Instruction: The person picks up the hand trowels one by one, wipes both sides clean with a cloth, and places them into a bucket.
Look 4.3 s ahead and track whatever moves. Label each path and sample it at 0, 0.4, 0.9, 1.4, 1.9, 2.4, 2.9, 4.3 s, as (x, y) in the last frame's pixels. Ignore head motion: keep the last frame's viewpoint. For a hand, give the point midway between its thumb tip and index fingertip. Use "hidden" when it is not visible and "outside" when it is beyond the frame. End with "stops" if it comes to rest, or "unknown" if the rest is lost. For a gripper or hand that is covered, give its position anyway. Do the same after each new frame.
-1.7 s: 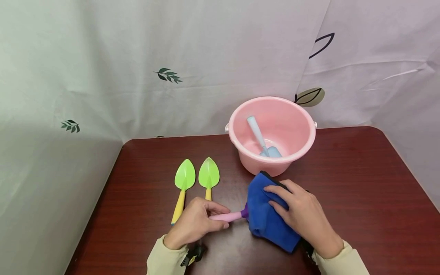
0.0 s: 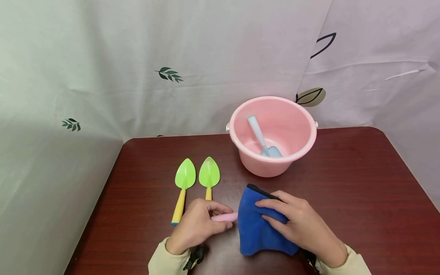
purple trowel with pink handle: (235, 217) (237, 216) (242, 214) (242, 209) (239, 207) (231, 206) (223, 204) (236, 207)
blue cloth: (265, 222) (266, 219) (269, 217) (276, 211) (279, 207) (283, 206) (282, 208) (272, 221)
left hand: (230, 223) (231, 222) (229, 222) (223, 219) (220, 218) (210, 216) (203, 215) (220, 222)
right hand: (257, 214) (257, 209) (263, 205) (271, 199) (276, 195) (279, 192) (279, 198) (267, 215)

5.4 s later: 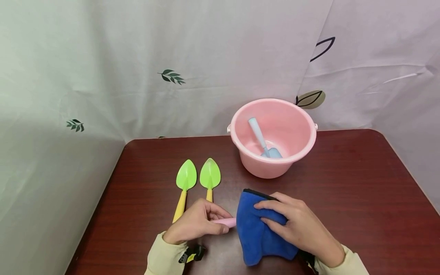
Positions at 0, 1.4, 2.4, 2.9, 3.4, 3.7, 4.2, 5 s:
purple trowel with pink handle: (233, 222) (238, 212) (233, 207) (239, 213) (240, 216) (240, 216) (244, 214) (243, 213)
blue cloth: (264, 226) (280, 211) (275, 219) (268, 225) (269, 223) (270, 221) (273, 217) (278, 211)
left hand: (228, 228) (216, 225) (215, 219) (227, 223) (231, 226) (230, 226) (228, 225) (223, 227)
right hand: (256, 218) (274, 198) (270, 213) (263, 218) (264, 213) (264, 210) (267, 205) (272, 200)

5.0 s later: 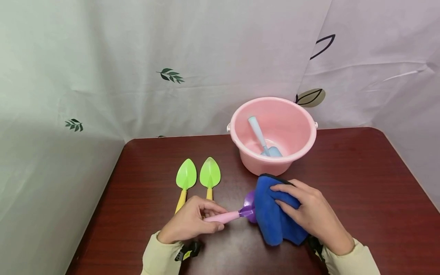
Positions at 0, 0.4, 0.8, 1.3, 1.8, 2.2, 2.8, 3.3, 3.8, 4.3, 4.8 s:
purple trowel with pink handle: (243, 212) (239, 214) (231, 214) (212, 208) (201, 188) (207, 156) (234, 134) (244, 140) (248, 145) (248, 141) (248, 137)
left hand: (223, 226) (220, 227) (210, 228) (188, 217) (175, 199) (183, 166) (218, 135) (239, 136) (247, 138) (248, 141) (244, 127)

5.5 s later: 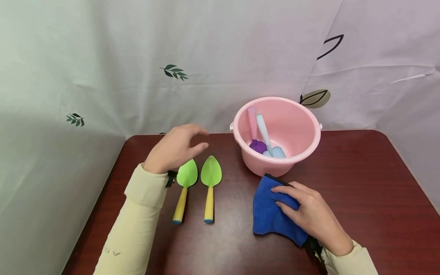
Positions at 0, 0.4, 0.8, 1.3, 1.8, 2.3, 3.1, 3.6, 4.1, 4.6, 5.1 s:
green trowel with yellow handle: (185, 189) (185, 189) (185, 189) (185, 189) (186, 188) (185, 189) (182, 185) (184, 178) (205, 191) (224, 205) (240, 211)
blue cloth: (278, 210) (277, 210) (277, 210) (278, 209) (278, 210) (278, 210) (278, 210) (278, 211) (278, 213) (275, 219) (271, 224)
left hand: (204, 141) (183, 169) (179, 185) (181, 198) (180, 199) (180, 202) (176, 195) (175, 190) (192, 206) (207, 221) (224, 227)
right hand: (273, 201) (273, 201) (273, 201) (274, 200) (273, 201) (274, 201) (274, 201) (274, 201) (273, 205) (270, 213) (265, 217)

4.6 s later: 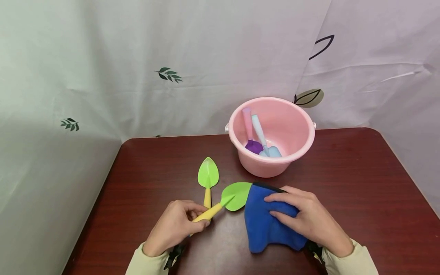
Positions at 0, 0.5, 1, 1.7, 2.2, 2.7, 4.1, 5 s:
green trowel with yellow handle: (221, 205) (236, 212) (241, 220) (242, 215) (235, 212) (223, 210) (236, 211) (240, 218)
blue cloth: (272, 218) (267, 223) (269, 220) (271, 216) (275, 212) (277, 209) (266, 221) (268, 218)
left hand: (205, 222) (221, 228) (230, 232) (225, 230) (217, 228) (206, 224) (222, 225) (228, 230)
right hand: (266, 212) (261, 217) (262, 211) (265, 206) (270, 202) (272, 199) (261, 215) (262, 209)

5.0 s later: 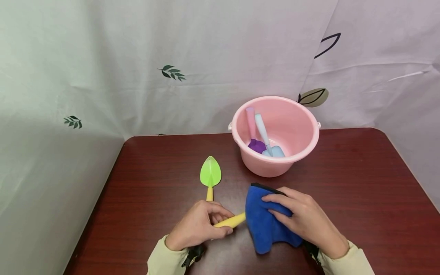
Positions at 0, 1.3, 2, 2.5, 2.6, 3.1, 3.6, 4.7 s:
green trowel with yellow handle: (243, 218) (236, 210) (223, 202) (214, 191) (215, 191) (220, 196) (231, 203) (240, 215)
blue cloth: (271, 218) (278, 211) (279, 207) (277, 211) (275, 213) (274, 216) (271, 223) (270, 226)
left hand: (231, 230) (218, 224) (203, 216) (198, 210) (198, 209) (201, 213) (213, 211) (226, 218)
right hand: (265, 209) (273, 201) (275, 198) (273, 204) (272, 206) (271, 211) (266, 218) (264, 219)

